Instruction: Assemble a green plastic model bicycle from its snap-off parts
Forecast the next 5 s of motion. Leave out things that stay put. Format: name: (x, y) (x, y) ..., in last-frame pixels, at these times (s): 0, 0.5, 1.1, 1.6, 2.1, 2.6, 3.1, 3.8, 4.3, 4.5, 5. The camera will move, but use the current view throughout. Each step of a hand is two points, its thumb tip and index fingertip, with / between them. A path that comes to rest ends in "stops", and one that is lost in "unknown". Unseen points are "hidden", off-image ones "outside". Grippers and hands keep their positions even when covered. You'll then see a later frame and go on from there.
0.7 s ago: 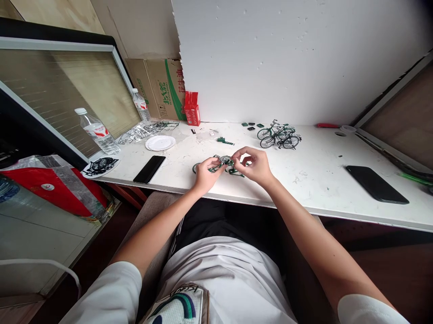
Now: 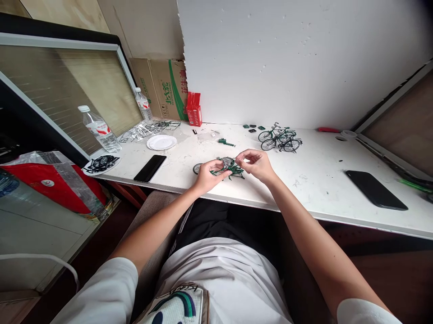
green model bicycle frame: (221, 172) (222, 176) (222, 178) (221, 175) (219, 175) (219, 177) (219, 177) (223, 186) stops
left hand: (233, 172)/(225, 165) (231, 179)/(228, 170) (231, 177)/(230, 170) (227, 174)/(227, 163) (229, 172)/(224, 166) (232, 175)/(228, 170) (230, 176)/(227, 170) (232, 182)/(230, 178) (233, 183)/(232, 181) stops
right hand: (235, 161)/(237, 159) (235, 161)/(234, 165) (233, 166)/(231, 169) (233, 159)/(231, 162) (228, 161)/(228, 163) (231, 159)/(232, 161) (235, 159)/(233, 162) (237, 169)/(236, 172) (234, 172)/(236, 175) (235, 173)/(237, 176) (237, 174)/(238, 178)

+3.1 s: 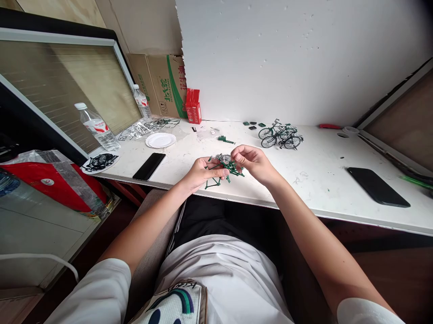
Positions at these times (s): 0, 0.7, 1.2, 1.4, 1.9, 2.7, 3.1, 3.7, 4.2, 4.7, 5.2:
green model bicycle frame: (218, 175) (222, 184) (223, 186) (223, 186) (222, 187) (223, 187) (223, 187) (221, 181) (221, 179) (218, 176) (206, 169)
left hand: (229, 174)/(226, 167) (231, 179)/(229, 176) (232, 181)/(231, 178) (232, 181)/(232, 179) (231, 182)/(233, 179) (231, 180)/(232, 179) (231, 179)/(231, 179) (229, 171)/(226, 174) (227, 169)/(225, 170) (228, 168)/(225, 167) (216, 160)/(215, 162)
right hand: (234, 156)/(233, 159) (236, 166)/(236, 169) (233, 169)/(236, 172) (235, 170)/(237, 173) (237, 171)/(238, 175) (236, 170)/(236, 174) (234, 169)/(234, 173) (230, 162)/(229, 167) (231, 163)/(227, 164) (230, 163)/(226, 162) (236, 151)/(234, 153)

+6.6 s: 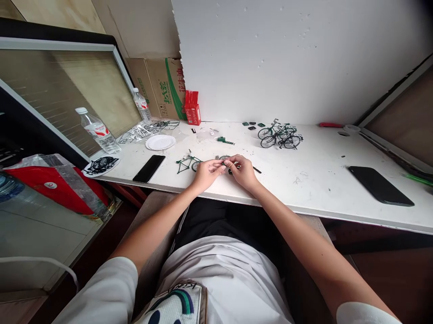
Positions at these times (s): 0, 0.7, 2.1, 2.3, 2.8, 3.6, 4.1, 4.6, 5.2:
left hand: (228, 168)/(225, 163) (220, 165)/(221, 166) stops

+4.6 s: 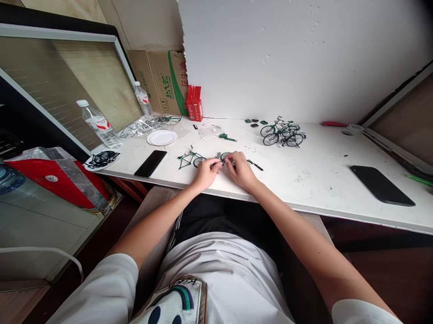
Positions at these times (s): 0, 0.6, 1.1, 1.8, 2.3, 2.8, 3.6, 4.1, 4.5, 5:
small black screwdriver: (255, 165) (255, 165) (255, 165) (255, 165) (255, 165) (255, 165) (254, 164) (254, 164) (250, 153) (230, 155)
left hand: (222, 162)/(223, 164) (221, 162)/(223, 164) (222, 162)/(223, 164) (222, 162)/(223, 164) (224, 161)/(224, 164) (223, 161)/(224, 165) (226, 163)/(223, 163) (225, 161)/(222, 162) (225, 160)/(221, 160) (221, 157)/(217, 157)
right hand: (226, 160)/(225, 162) (226, 159)/(224, 162) (225, 159)/(225, 162) (225, 157)/(224, 162) (227, 157)/(225, 160) (224, 162)/(226, 161) (238, 158)/(239, 153) (260, 168)/(262, 167) (253, 153)/(252, 153) (235, 156)/(227, 154)

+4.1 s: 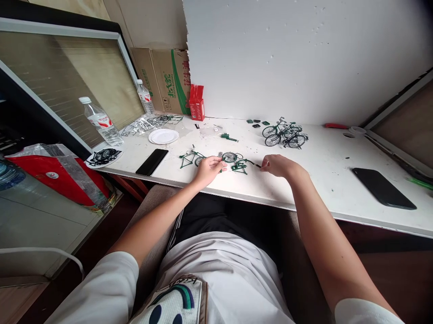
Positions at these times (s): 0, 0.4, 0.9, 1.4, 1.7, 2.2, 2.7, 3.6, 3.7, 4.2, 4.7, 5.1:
small black screwdriver: (256, 165) (252, 153) (232, 155) stops
left hand: (227, 161)/(224, 162) (227, 160)/(223, 160) (223, 157)/(219, 157) (223, 157)/(218, 158) (224, 158)/(218, 158) (223, 158)/(218, 158) (223, 158)/(218, 158) (224, 158)/(215, 155) stops
right hand: (262, 169)/(263, 168) (255, 153)/(254, 154) (238, 156)/(229, 154) (237, 157)/(229, 154) (237, 156)/(229, 154) (237, 158)/(228, 154) stops

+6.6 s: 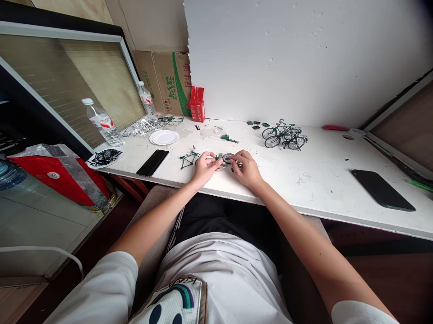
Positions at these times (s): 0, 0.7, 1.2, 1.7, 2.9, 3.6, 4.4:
right hand: (232, 160)/(227, 159) (232, 163)/(227, 162) (229, 165)/(225, 166) (230, 164)/(226, 165) (230, 170)/(229, 166) (238, 155)/(233, 156) (232, 160)/(228, 159)

